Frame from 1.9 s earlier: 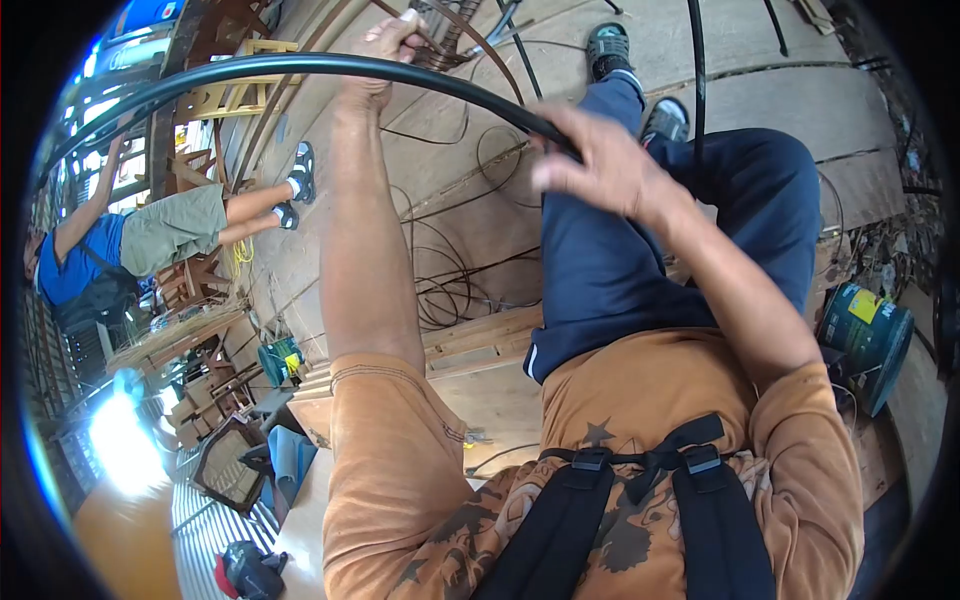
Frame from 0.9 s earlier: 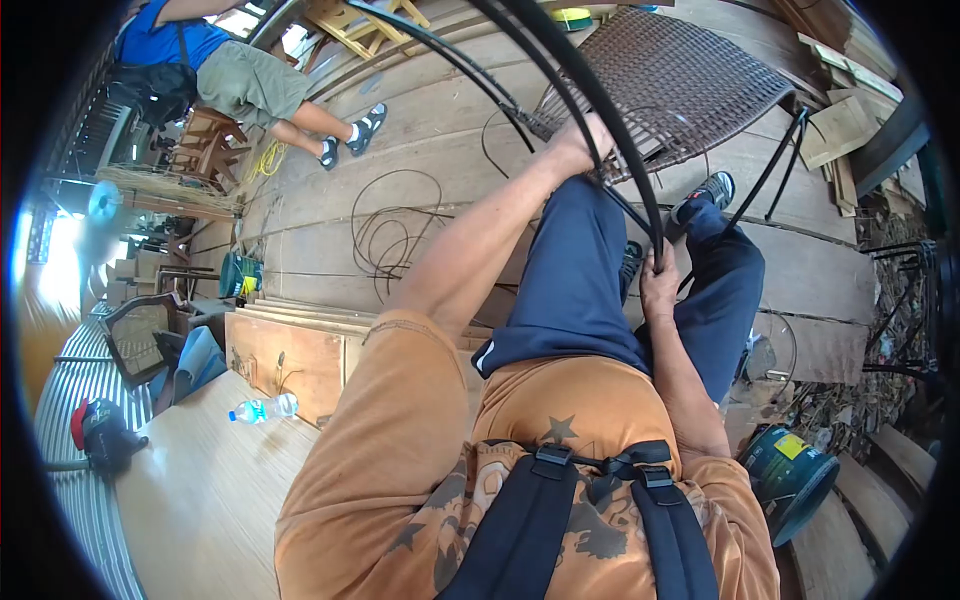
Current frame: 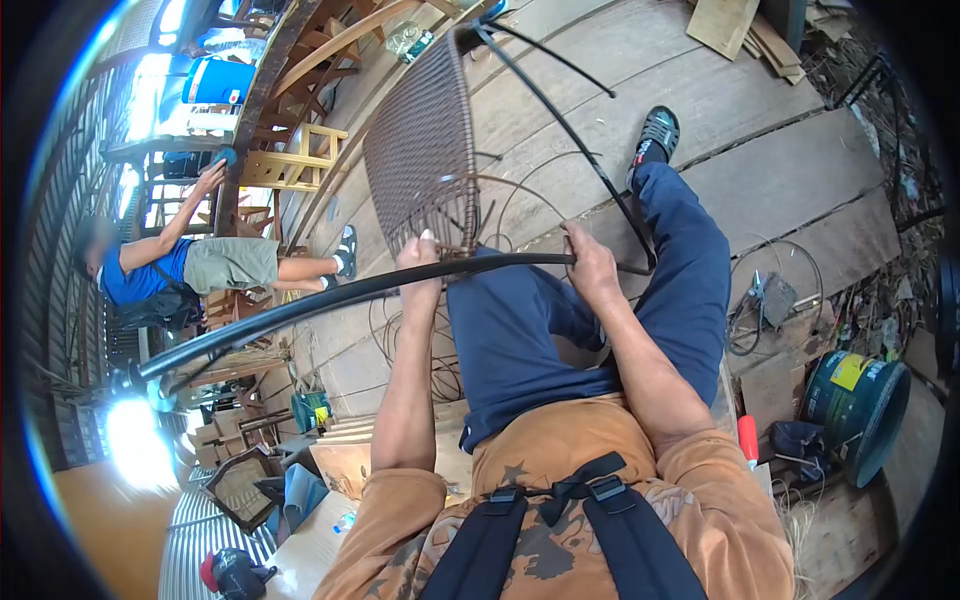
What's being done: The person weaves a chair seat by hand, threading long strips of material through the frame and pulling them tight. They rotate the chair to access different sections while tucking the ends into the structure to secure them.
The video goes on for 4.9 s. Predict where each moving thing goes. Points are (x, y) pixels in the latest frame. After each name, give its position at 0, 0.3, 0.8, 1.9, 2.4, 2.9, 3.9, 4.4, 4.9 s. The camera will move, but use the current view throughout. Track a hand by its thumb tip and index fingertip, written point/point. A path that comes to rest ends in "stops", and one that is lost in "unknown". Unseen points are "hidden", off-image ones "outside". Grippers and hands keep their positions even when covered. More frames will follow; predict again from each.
black metal chair with brown woven seat: (432, 202) (409, 204) (420, 217) (424, 226) stops
long brown weaving strip: (518, 192) (518, 192) (540, 150) (665, 180) (676, 193) (660, 30) (743, 123) (794, 94) (826, 123)
left hand: (427, 234)/(435, 251) (431, 220)/(434, 234) (441, 222)/(451, 240) (442, 273)/(436, 269) (628, 220)/(616, 216) (648, 54)/(636, 54) (707, 146)/(694, 147) (731, 100)/(715, 102) (778, 126)/(759, 129)
right hand: (572, 249)/(565, 223) (556, 201)/(552, 187) (554, 229)/(547, 211) (878, 109)/(864, 91) unknown

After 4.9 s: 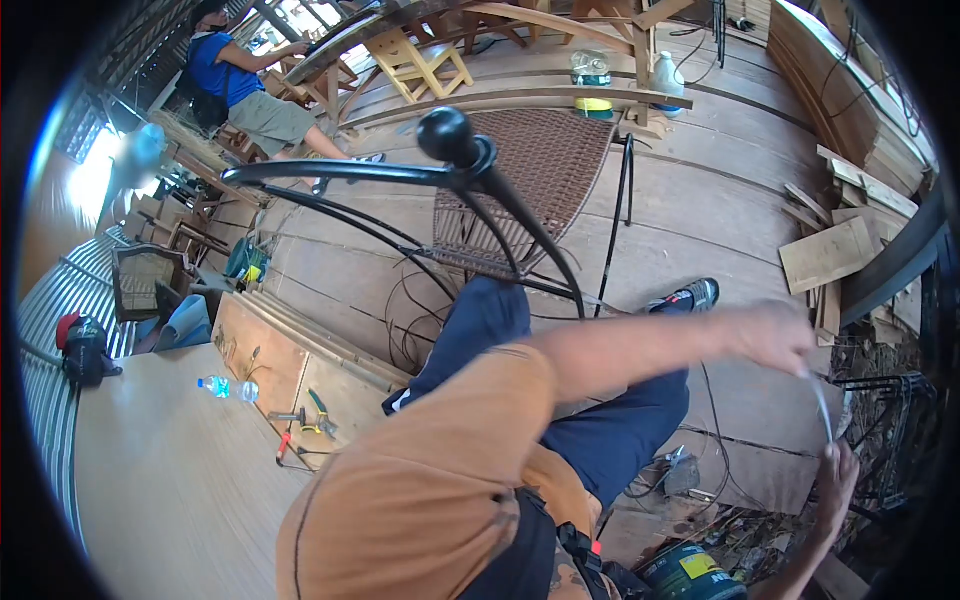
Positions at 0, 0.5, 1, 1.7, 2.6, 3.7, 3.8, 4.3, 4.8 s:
long brown weaving strip: (821, 397) (787, 370) (777, 378) (781, 367) (784, 368) (635, 397) (602, 415) (535, 357) (550, 233)
left hand: (794, 377)/(781, 369) (729, 338)/(709, 336) (750, 369)/(733, 364) (734, 342)/(714, 336) (742, 348)/(725, 342) (593, 399)/(583, 393) (577, 402)/(566, 395) (521, 351)/(514, 353) (508, 265)/(513, 255)
right hand: (840, 450)/(835, 460) (856, 465)/(855, 465) (855, 448)/(865, 436) (884, 473)/(881, 477) (868, 470)/(877, 463) (675, 442)/(676, 438) (639, 418)/(640, 416) (549, 369)/(555, 369) (566, 244)/(577, 253)

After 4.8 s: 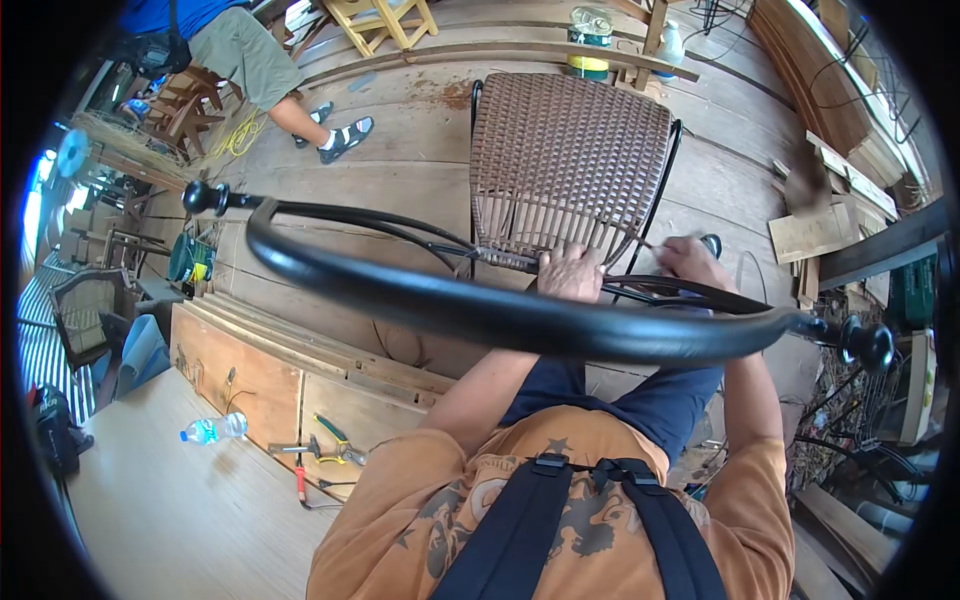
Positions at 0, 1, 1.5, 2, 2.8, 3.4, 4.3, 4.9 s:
long brown weaving strip: (642, 240) (617, 246) (615, 241) (613, 242) (609, 244) (602, 245) (597, 234) (611, 236)
left hand: (595, 273)/(596, 260) (580, 238)/(579, 235) (584, 247)/(579, 226) (589, 257)/(582, 231) (558, 237)/(552, 230) (551, 238)/(543, 233) (527, 236)/(518, 229) (503, 225)/(498, 222)
right hand: (664, 256)/(670, 264) (627, 248)/(634, 254) (629, 243)/(635, 253) (626, 243)/(635, 255) (632, 251)/(635, 256) (620, 242)/(624, 250) (621, 238)/(625, 245) (631, 244)/(633, 247)

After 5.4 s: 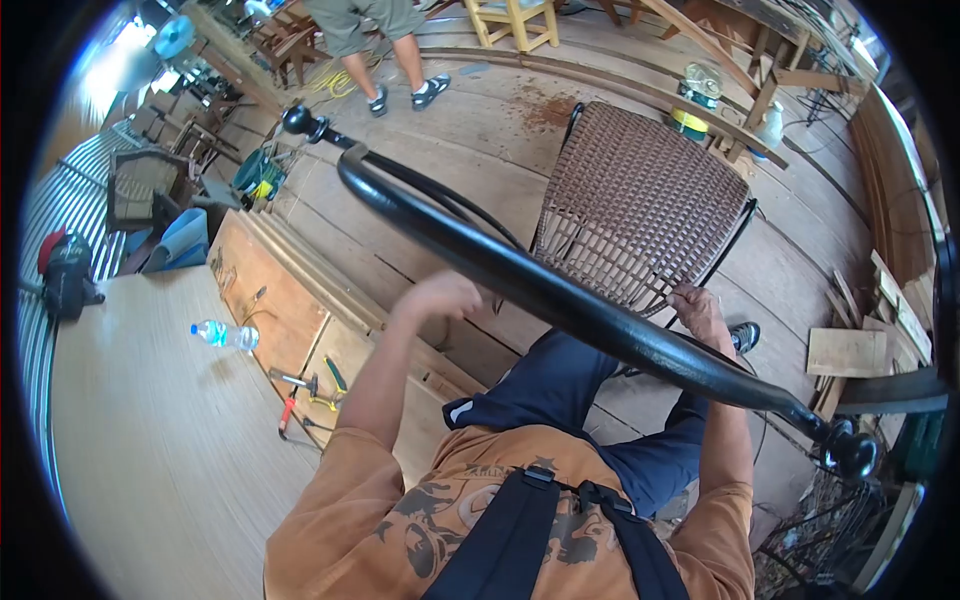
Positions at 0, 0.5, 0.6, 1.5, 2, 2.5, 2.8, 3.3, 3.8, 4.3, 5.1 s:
long brown weaving strip: (645, 285) (670, 287) (673, 289) (671, 287) (668, 271) (665, 271) (683, 281) (714, 304) (712, 306) (701, 308) (716, 311)
left hand: (480, 296)/(477, 301) (538, 197)/(546, 196) (535, 211)/(551, 199) (544, 254)/(574, 238) (553, 251)/(579, 232) (560, 245)/(576, 227) (562, 248)/(573, 236) (579, 243)/(574, 238) (514, 222)/(512, 222) (470, 250)/(476, 244) (486, 221)/(486, 209)
right hand: (672, 300)/(673, 300) (691, 305)/(689, 310) (693, 305)/(690, 309) (691, 297)/(689, 301) (686, 290)/(684, 296) (682, 289)/(685, 286) (696, 298)/(699, 299) (791, 347)/(790, 340) (791, 357)/(801, 356) (796, 362)/(800, 355) (799, 359)/(804, 353)

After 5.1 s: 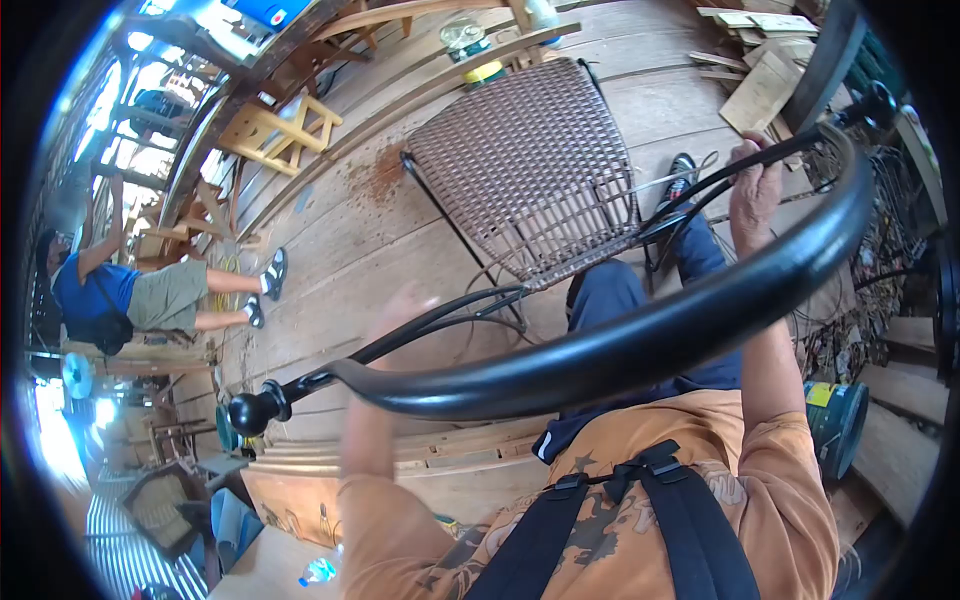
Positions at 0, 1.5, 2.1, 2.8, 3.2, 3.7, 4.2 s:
black metal chair with brown woven seat: (543, 207) (551, 214) (548, 194) (562, 197) (551, 194) stops
long brown weaving strip: (653, 183) (353, 353) (366, 378) (452, 379) (774, 268) (728, 251) (714, 222)
left hand: (421, 305)/(413, 295) (318, 398)/(305, 390) (348, 325)/(340, 322) (446, 277)/(443, 283) (353, 366)/(346, 371) (449, 273)/(457, 274) (439, 276)/(451, 286)
right hand: (746, 144)/(745, 136) (751, 143)/(752, 141) (748, 143)/(747, 141) (745, 145)/(752, 143) (791, 329)/(778, 327) (767, 313)/(744, 317) (778, 249)/(762, 257)

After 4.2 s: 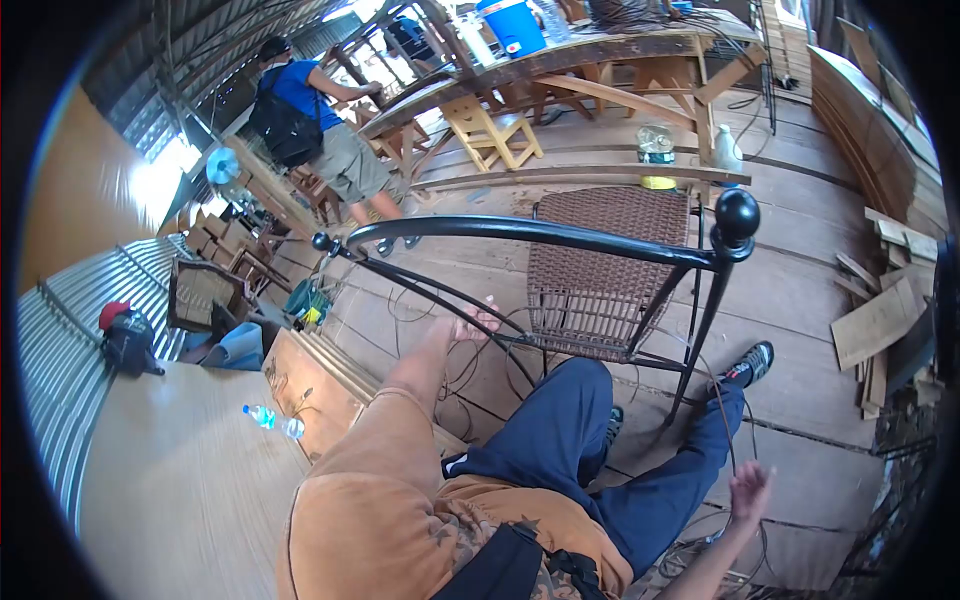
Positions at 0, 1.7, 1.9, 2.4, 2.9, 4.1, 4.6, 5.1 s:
long brown weaving strip: (717, 397) (354, 310) (366, 340) (346, 297) (376, 306) (387, 338) (774, 339) (750, 326)
left hand: (490, 296)/(494, 309) (409, 285)/(408, 286) (514, 319)/(512, 325) (325, 299)/(318, 302) (492, 314)/(493, 318) (374, 313)/(368, 317) (414, 333)/(419, 331) (458, 314)/(458, 317)
right hand: (774, 470)/(754, 467) (680, 340)/(672, 338) (732, 340)/(725, 337) (868, 356)/(860, 352) (877, 384)/(871, 379) (855, 346)/(852, 341) (910, 351)/(906, 349) (909, 368)/(907, 363)

